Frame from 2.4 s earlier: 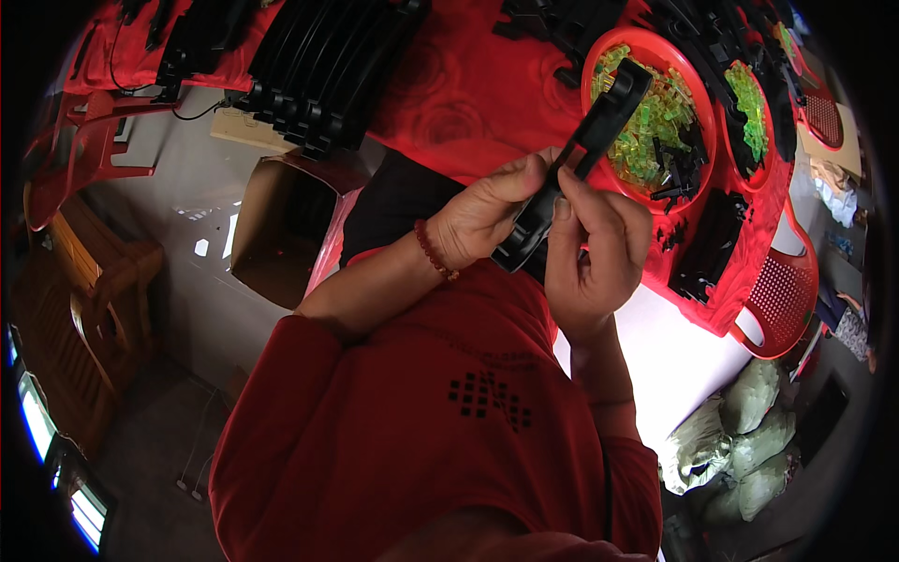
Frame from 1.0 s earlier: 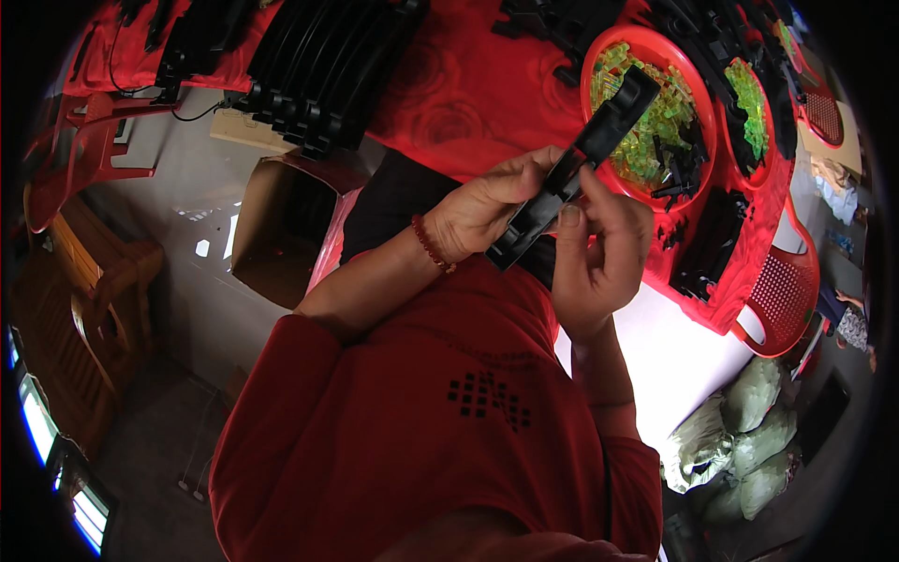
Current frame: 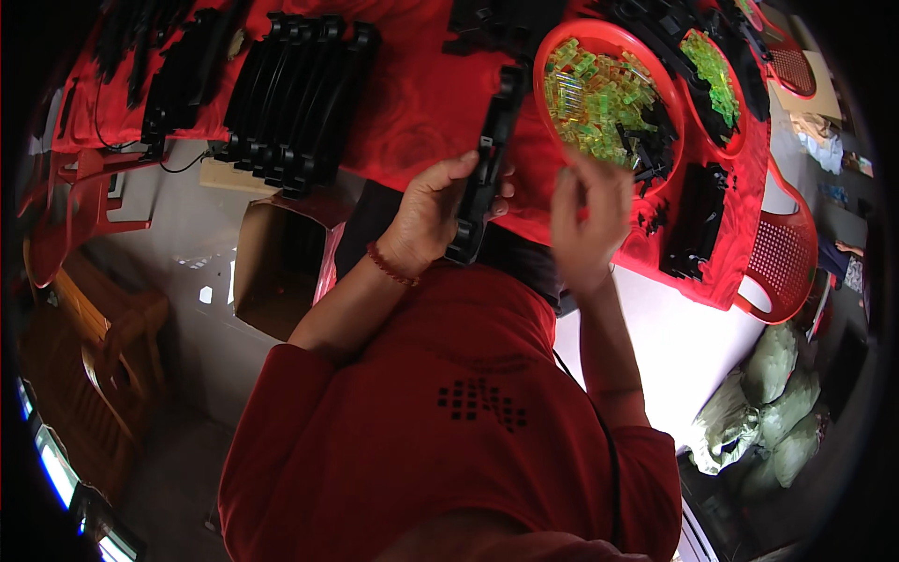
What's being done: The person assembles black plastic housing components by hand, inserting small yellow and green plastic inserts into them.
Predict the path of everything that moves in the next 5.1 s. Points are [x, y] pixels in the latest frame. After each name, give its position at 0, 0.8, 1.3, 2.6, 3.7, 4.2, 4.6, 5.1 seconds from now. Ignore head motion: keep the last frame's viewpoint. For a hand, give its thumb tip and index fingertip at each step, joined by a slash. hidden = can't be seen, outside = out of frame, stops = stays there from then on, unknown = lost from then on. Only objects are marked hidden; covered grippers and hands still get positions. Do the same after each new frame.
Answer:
long black plastic housing: [487, 162] [484, 152] [495, 158] [498, 174] stops
small translucent green insert: hidden hidden [515, 151] [478, 234] [502, 183] hidden hidden hidden
left hand: [471, 160]/[497, 151] [466, 167]/[486, 153] [472, 149]/[501, 150] [461, 162]/[508, 159] [478, 187]/[507, 183] [487, 182]/[522, 172] [497, 180]/[519, 176] [495, 176]/[511, 165]
right hand: [566, 173]/[567, 151] [587, 60]/[600, 64] [530, 137]/[522, 125] [487, 226]/[485, 184] [512, 187]/[518, 174] [514, 175]/[519, 167] [513, 172]/[516, 164] [512, 180]/[510, 160]

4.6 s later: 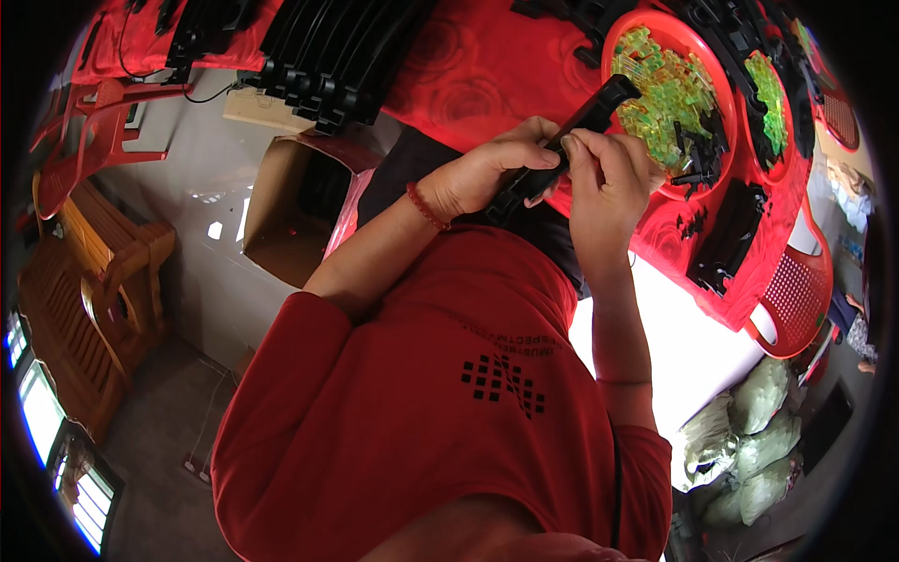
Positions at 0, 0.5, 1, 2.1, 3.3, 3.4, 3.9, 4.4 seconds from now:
left hand: [554, 149]/[571, 150] [550, 144]/[565, 137] [545, 141]/[561, 134] [539, 153]/[562, 140] [537, 153]/[553, 133] [540, 134]/[556, 134] [526, 109]/[570, 118] [548, 122]/[578, 119]
right hand: [568, 144]/[573, 137] [565, 152]/[567, 131] [560, 157]/[564, 140] [555, 150]/[559, 143] [553, 160]/[557, 139] [550, 156]/[566, 125] [539, 152]/[562, 136] [549, 149]/[566, 147]

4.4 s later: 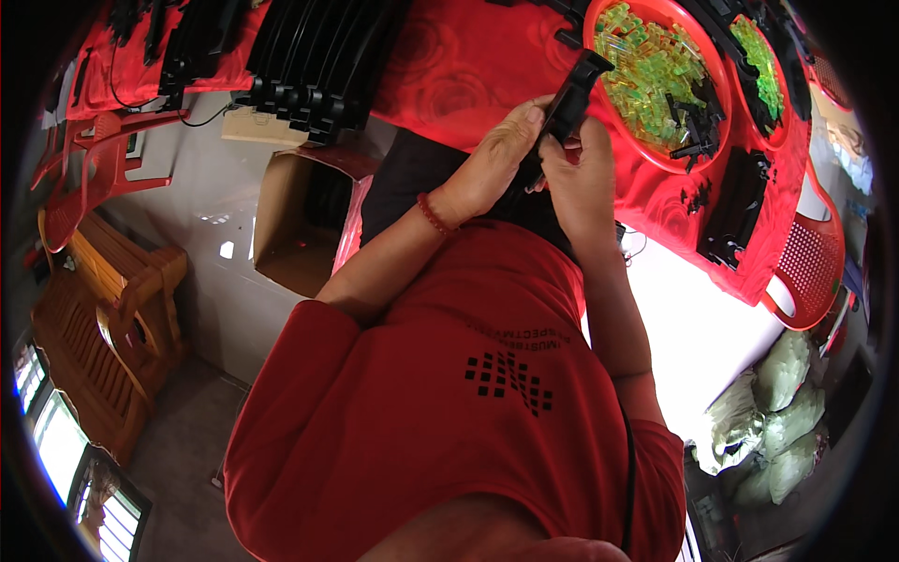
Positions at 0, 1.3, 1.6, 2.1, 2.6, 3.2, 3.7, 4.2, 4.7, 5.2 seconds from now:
long black plastic housing: [556, 126] [569, 132] [567, 140] [562, 133] [558, 138] [559, 132] [558, 133] [553, 130] [522, 118] [538, 127]
left hand: [534, 107]/[566, 102] [555, 128]/[576, 115] [548, 116]/[582, 116] [542, 113]/[573, 107] [542, 111]/[573, 111] [538, 114]/[565, 112] [538, 116]/[563, 120] [546, 118]/[565, 121] [518, 103]/[534, 116] [536, 134]/[534, 96]
right hand: [541, 135]/[558, 132] [545, 152]/[541, 130] [557, 145]/[547, 122] [554, 133]/[553, 117] [554, 130]/[555, 121] [549, 135]/[536, 117] [548, 137]/[534, 125] [544, 142]/[542, 125] [556, 136]/[547, 134] [567, 138]/[567, 131]

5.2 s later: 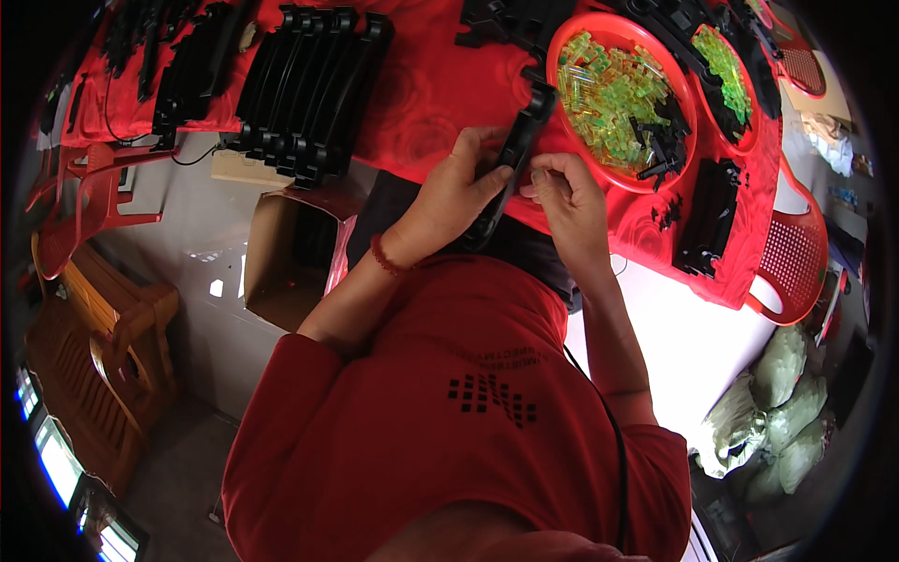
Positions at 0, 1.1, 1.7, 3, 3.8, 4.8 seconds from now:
long black plastic housing: [508, 163] [513, 164] [501, 161] [509, 164] [510, 176] [514, 198]
left hand: [506, 170]/[504, 134] [493, 181]/[494, 142] [485, 173]/[491, 144] [504, 177]/[511, 158] [506, 188]/[500, 177] [508, 211]/[511, 197]
right hand: [537, 172]/[537, 165] [514, 186]/[529, 159] [514, 187]/[520, 165] [501, 189]/[525, 167] [496, 206]/[520, 178] [506, 222]/[525, 204]

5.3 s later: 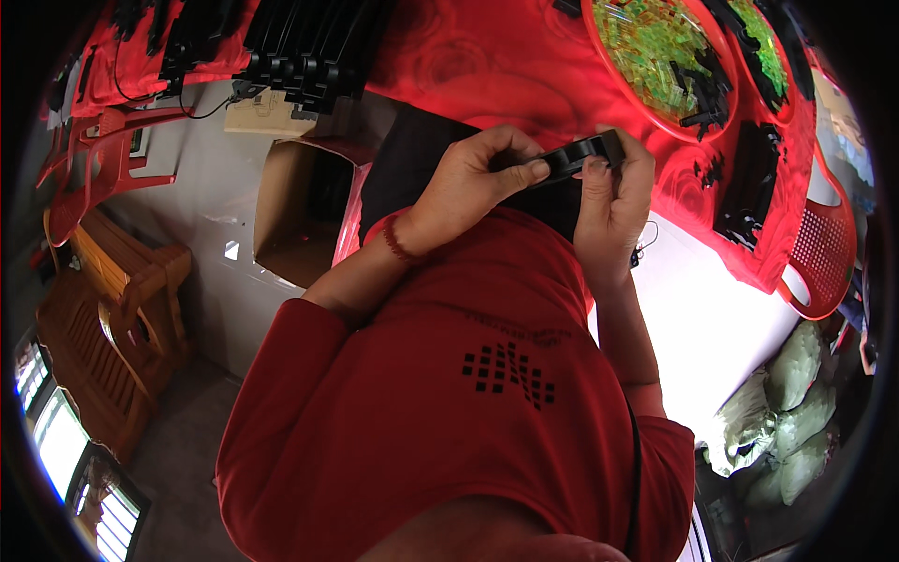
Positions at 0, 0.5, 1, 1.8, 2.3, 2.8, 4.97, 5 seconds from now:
long black plastic housing: [553, 164] [547, 192] [546, 191] [544, 191] [544, 186] [549, 175] [534, 213] [535, 210]
left hand: [544, 170]/[541, 162] [530, 191]/[517, 148] [529, 202]/[546, 179] [528, 193]/[530, 177] [529, 194]/[535, 177] [506, 162]/[558, 155] [517, 218]/[520, 186] [519, 217]/[521, 185]
right hand: [597, 158]/[607, 133] [578, 197]/[586, 173] [601, 173]/[604, 151] [599, 181]/[603, 158] [590, 170]/[599, 146] [624, 126]/[615, 127] [544, 234]/[580, 190] [539, 235]/[579, 190]

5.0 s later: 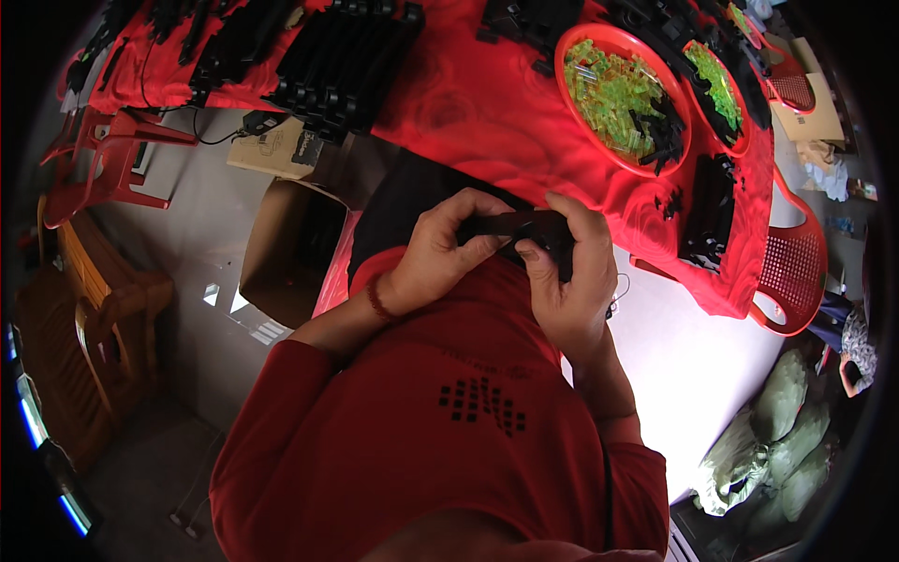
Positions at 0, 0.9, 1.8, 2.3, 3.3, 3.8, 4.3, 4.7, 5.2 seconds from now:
long black plastic housing: [517, 228] [521, 235] [532, 174] [495, 140] stops
small translucent yellow-green insert: hidden hidden hidden hidden [560, 97] [529, 139] [528, 138] [527, 135] hidden
left hand: [502, 239]/[504, 214] [508, 237]/[514, 228] [524, 166]/[549, 148] [494, 162]/[491, 122] [478, 156]/[502, 138] [481, 160]/[505, 140] [480, 160]/[495, 144] [484, 158]/[498, 146] [476, 156]/[488, 131]
right hand: [522, 243]/[554, 196] [523, 220]/[546, 188] [578, 98]/[570, 97] [601, 82]/[596, 73] [575, 89]/[567, 84] [530, 145]/[533, 131] [528, 144]/[529, 132] [526, 142]/[528, 129] [598, 112]/[603, 99]

